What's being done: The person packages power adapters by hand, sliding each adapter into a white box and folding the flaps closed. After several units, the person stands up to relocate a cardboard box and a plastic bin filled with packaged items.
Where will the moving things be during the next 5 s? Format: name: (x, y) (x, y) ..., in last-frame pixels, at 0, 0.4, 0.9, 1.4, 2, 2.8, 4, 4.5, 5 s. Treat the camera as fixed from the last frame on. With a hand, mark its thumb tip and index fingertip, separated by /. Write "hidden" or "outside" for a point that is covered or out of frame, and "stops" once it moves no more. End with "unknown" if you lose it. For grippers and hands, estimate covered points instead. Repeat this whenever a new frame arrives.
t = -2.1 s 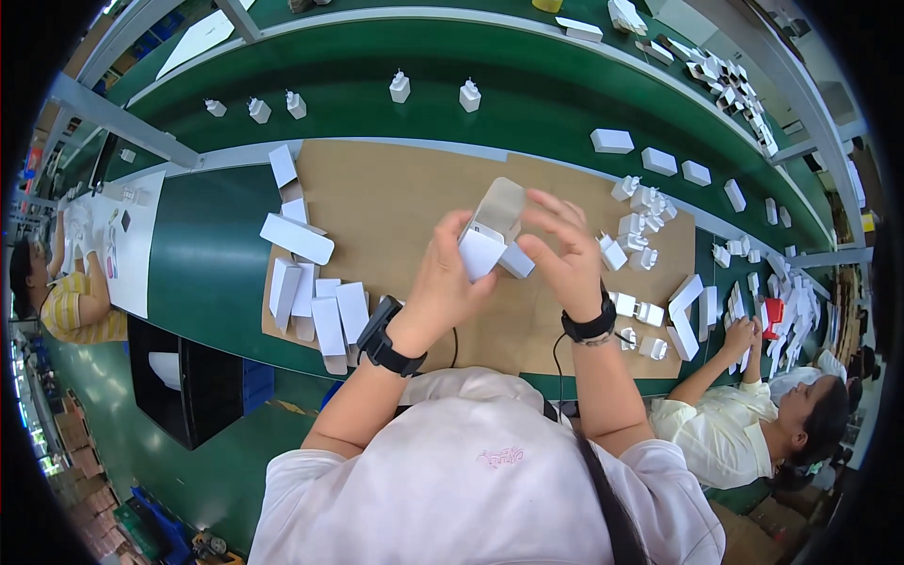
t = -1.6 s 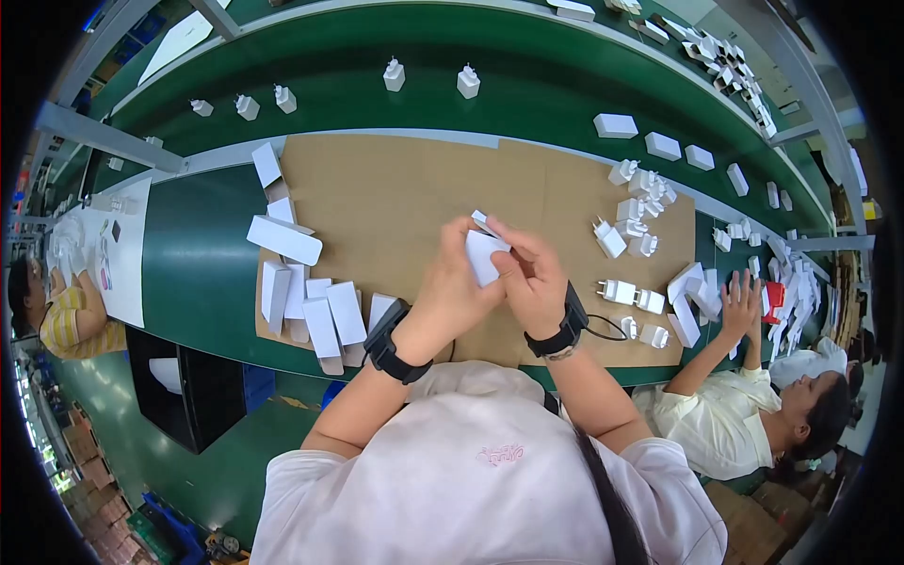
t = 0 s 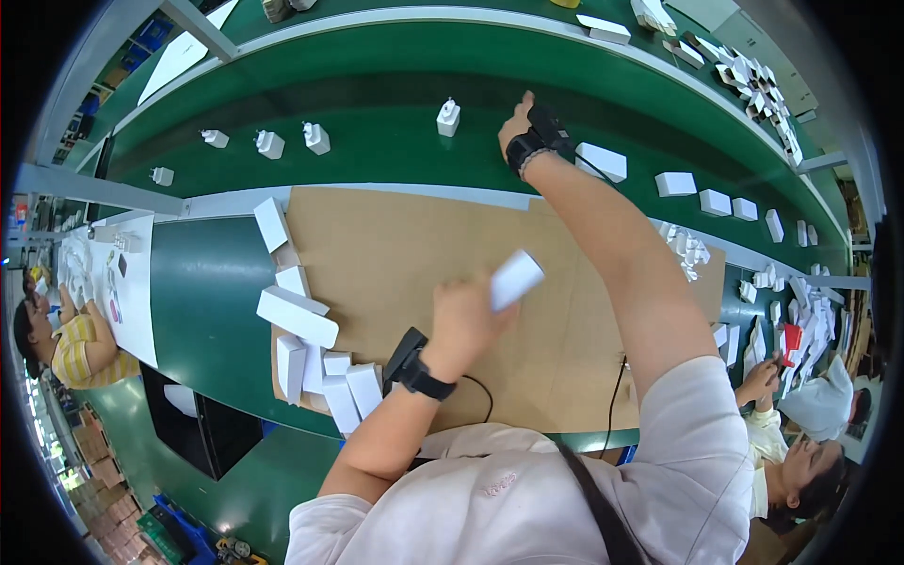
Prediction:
white paper box: (514, 280) (372, 331) (453, 390) (460, 381) (498, 373) (498, 385) (598, 173) stops
white paper box: (297, 316) (297, 316) (297, 316) (297, 316) (297, 316) (297, 316) (295, 344) (338, 321) (413, 350)
white power adapter: hidden (524, 360) (545, 394) hidden hidden hidden hidden hidden hidden
white power adapter: (448, 119) (448, 119) (448, 119) (448, 119) (448, 119) (448, 119) hidden (456, 215) (519, 352)
left hand: (474, 318)/(467, 297) (394, 333)/(384, 298) (474, 400)/(458, 350) (488, 396)/(489, 348) (524, 400)/(469, 343) (518, 399)/(470, 354) (292, 319)/(234, 311) (319, 350)/(318, 300) (437, 426)/(386, 352)
right hand: (471, 145)/(473, 137) (526, 302)/(507, 278) (544, 365)/(558, 350) (505, 385)/(533, 321) (517, 352)/(519, 333) (515, 360)/(495, 345) (476, 124)/(476, 114) (479, 200)/(454, 146) (551, 363)/(542, 328)

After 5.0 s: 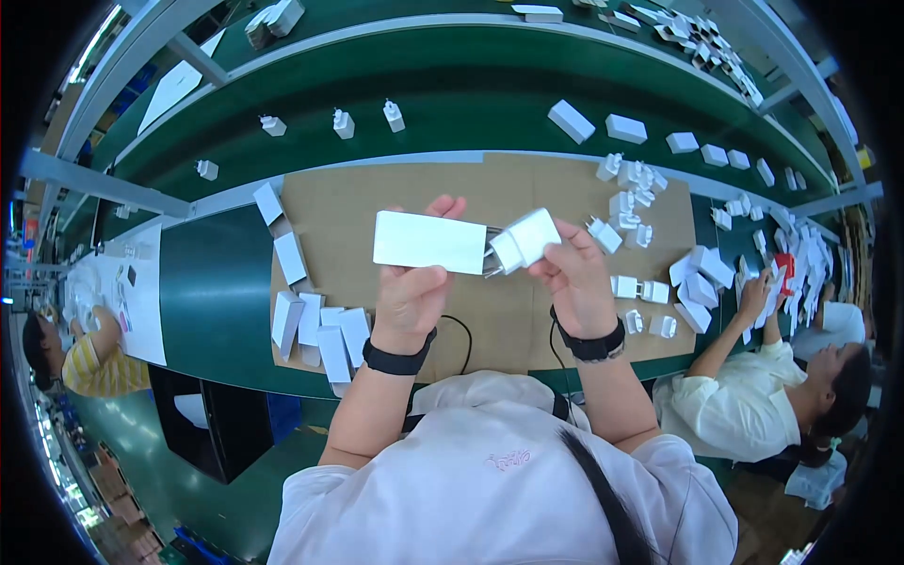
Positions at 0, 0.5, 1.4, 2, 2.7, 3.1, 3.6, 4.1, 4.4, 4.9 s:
white paper box: (429, 243) (461, 258) (551, 245) (531, 295) (519, 282) (502, 269) (541, 120) (567, 120) stops
white paper box: (333, 353) (333, 353) (333, 353) (333, 353) (333, 353) (333, 353) (339, 332) (346, 310) (405, 196) (447, 263)
white power adapter: (523, 242) (549, 234) hidden hidden hidden hidden hidden hidden hidden hidden
white power adapter: (393, 116) (393, 116) (393, 116) (393, 116) (393, 116) (393, 116) (393, 116) (488, 98) (551, 194) (479, 274)
left hand: (443, 271)/(407, 203) (467, 286)/(428, 229) (487, 324)/(464, 218) (506, 280)/(489, 244) (521, 303)/(491, 244) (512, 287)/(477, 238) (380, 291)/(348, 256) (370, 315)/(344, 288) (375, 216)/(375, 194) (492, 286)/(478, 246)
right hand: (551, 245)/(543, 219) (563, 237)/(565, 224) (522, 238)/(520, 221) (504, 262)/(493, 258) (526, 257)/(509, 240) (516, 268)/(499, 249) (556, 129)/(569, 116) (471, 87)/(484, 80) (577, 176)/(550, 164) (510, 271)/(488, 229)

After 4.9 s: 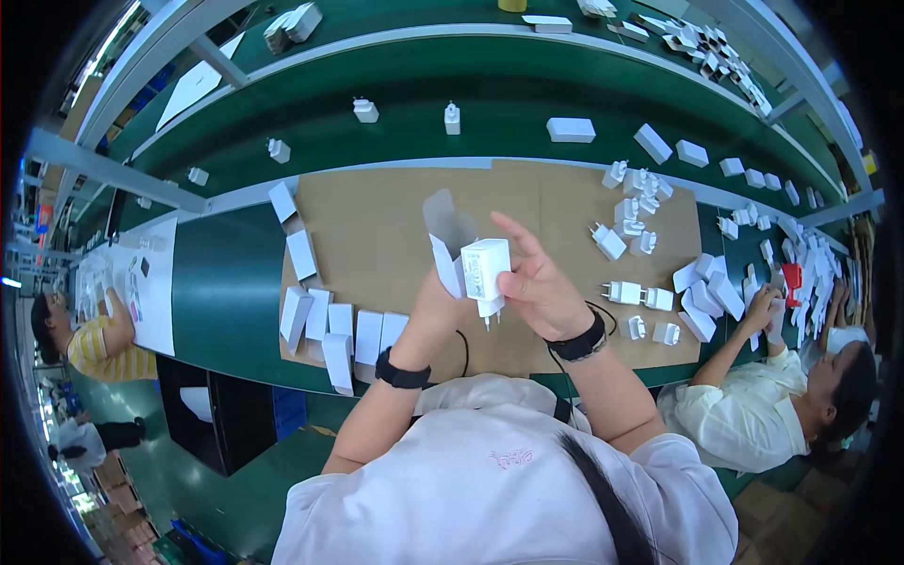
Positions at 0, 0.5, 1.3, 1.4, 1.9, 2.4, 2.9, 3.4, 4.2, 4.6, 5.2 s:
white paper box: (449, 261) (475, 271) (482, 265) (483, 272) (484, 272) (482, 266) (594, 135) stops
white paper box: (301, 254) (301, 254) (301, 254) (301, 254) (301, 254) (301, 254) (293, 250) (381, 197) (458, 256) (485, 272) (467, 304)
white power adapter: (486, 274) (499, 225) hidden hidden hidden hidden hidden hidden hidden hidden hidden
white power adapter: (452, 119) (452, 119) (452, 119) (452, 119) (452, 119) (452, 119) (452, 119) (446, 115) (450, 230) hidden hidden
left hand: (491, 285)/(481, 246) (488, 303)/(479, 261) (493, 274)/(447, 211) (491, 269)/(458, 219) (500, 281)/(456, 232) (499, 277)/(453, 232) (307, 247)/(277, 236) (343, 200)/(372, 195) (410, 250)/(456, 253) (447, 265)/(477, 263) (477, 293)/(448, 258)
right hand: (504, 269)/(488, 230) (509, 248)/(525, 193) (498, 234)/(483, 217) (497, 233)/(483, 224) (493, 237)/(476, 221) (486, 248)/(470, 226) (512, 112)/(511, 92) (459, 116)/(462, 99) (483, 238)/(480, 207) (490, 251)/(489, 221) (487, 273)/(479, 252)

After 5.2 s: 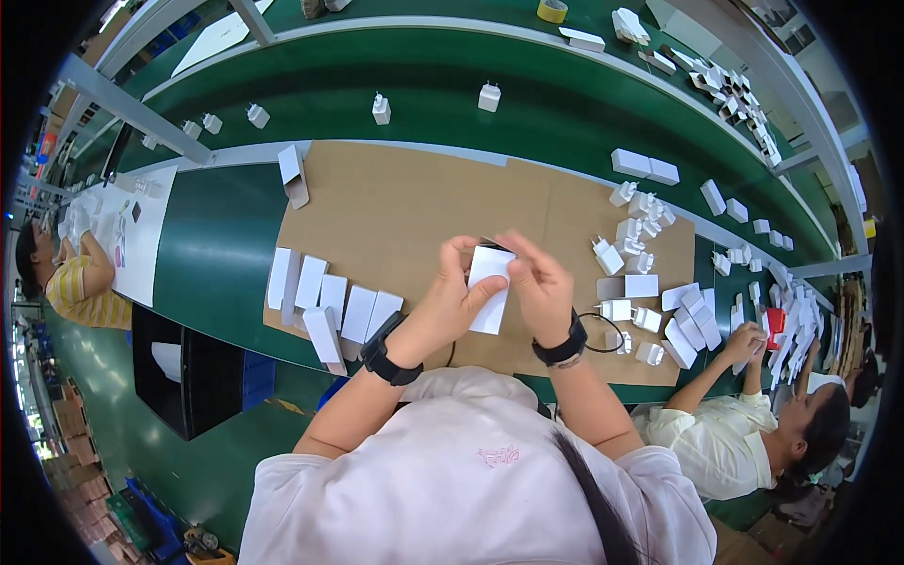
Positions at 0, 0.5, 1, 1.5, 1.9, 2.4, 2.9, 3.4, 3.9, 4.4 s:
white paper box: (489, 287) (487, 284) (489, 266) (480, 254) (546, 157) (589, 144) stops
white paper box: (291, 168) (291, 168) (291, 168) (291, 168) (291, 168) (299, 184) (285, 197) (454, 198) (467, 243) (458, 276)
white power adapter: (489, 97) (489, 97) (489, 97) (489, 97) (489, 97) (492, 78) (496, 60) (486, 128) (448, 225) hidden
left hand: (499, 277)/(475, 240) (505, 302)/(470, 245) (508, 295)/(475, 235) (502, 281)/(466, 224) (335, 158)/(333, 133) (301, 162)/(320, 150) (282, 186)/(294, 176) (465, 223)/(444, 183) (482, 270)/(454, 229) (482, 296)/(454, 241)
right hand: (513, 259)/(507, 239) (511, 258)/(502, 240) (511, 247)/(506, 238) (503, 256)/(494, 242) (568, 149)/(570, 145) (528, 112)/(529, 114) (554, 109)/(574, 87) (547, 178)/(567, 163) (491, 239)/(502, 225) (474, 265)/(465, 257)

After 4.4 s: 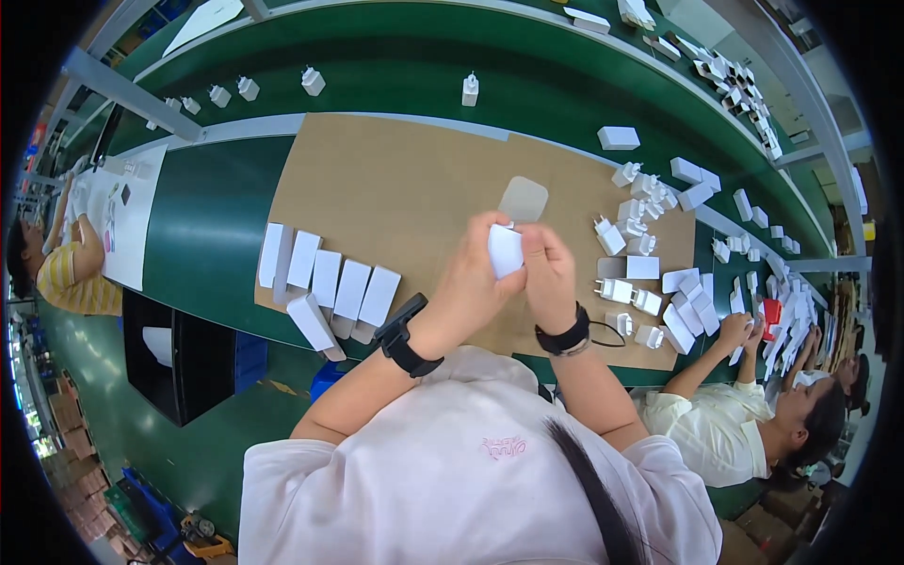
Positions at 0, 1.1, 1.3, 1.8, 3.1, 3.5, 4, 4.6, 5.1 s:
white paper box: (507, 249) (489, 227) (564, 131) (613, 124) stops
white paper box: (312, 323) (312, 323) (308, 304) (283, 282) (465, 219) (498, 244) (485, 272) (482, 250) (538, 113)
white power adapter: (469, 90) (469, 90) (469, 90) hidden (502, 175) hidden hidden hidden hidden
left hand: (524, 269)/(500, 214) (476, 264)/(435, 210) (329, 293)/(282, 276) (267, 250)/(241, 234) (416, 204)/(465, 226) (464, 232)/(479, 224) (506, 254)/(479, 219) (502, 271)/(467, 218) (369, 293)/(362, 230)
right hand: (519, 238)/(508, 231) (511, 201)/(507, 187) (589, 127)/(588, 127) (515, 98)/(511, 97) (507, 203)/(525, 174) (512, 217)/(506, 191) (518, 237)/(508, 221) (506, 241)/(492, 236) (557, 110)/(564, 110)

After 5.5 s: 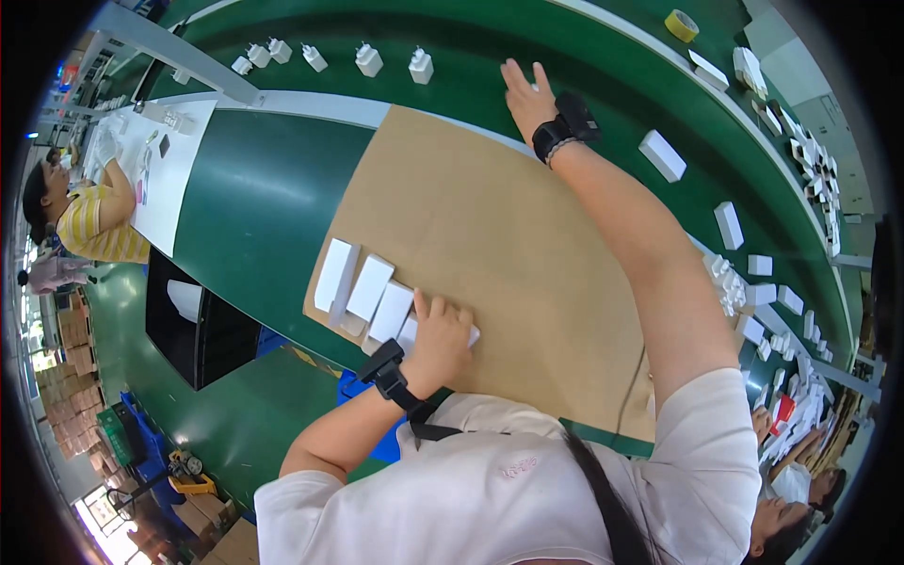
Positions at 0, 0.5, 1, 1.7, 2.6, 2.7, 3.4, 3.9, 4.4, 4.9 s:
white paper box: (466, 335) (506, 257) (587, 343) (604, 376) (604, 363) (599, 359) (567, 292) (641, 153) stops
white paper box: (410, 333) (410, 333) (410, 333) (410, 333) (410, 333) (410, 333) (410, 333) (409, 339) (436, 265) (559, 317)
white power adapter: (536, 127) (665, 276) (687, 360) hidden hidden hidden hidden hidden hidden hidden
white power adapter: (421, 66) (421, 66) (421, 66) (421, 66) (421, 66) (421, 66) (421, 66) (421, 66) (509, 96) (675, 308)
left hand: (464, 343)/(467, 311) (481, 281)/(496, 244) (550, 330)/(573, 327) (600, 390)/(594, 340) (607, 374)/(599, 307) (599, 375)/(593, 305) (547, 327)/(525, 272) (411, 358)/(418, 324) (412, 271)/(430, 248) (529, 309)/(556, 302)
right hand: (522, 99)/(508, 86) (679, 275)/(684, 239) (667, 367)/(699, 347) (628, 356)/(630, 348) (629, 343)/(627, 321) (626, 337)/(621, 314) (589, 266)/(583, 244) (541, 122)/(548, 94) (517, 97)/(518, 89) (662, 311)/(691, 277)

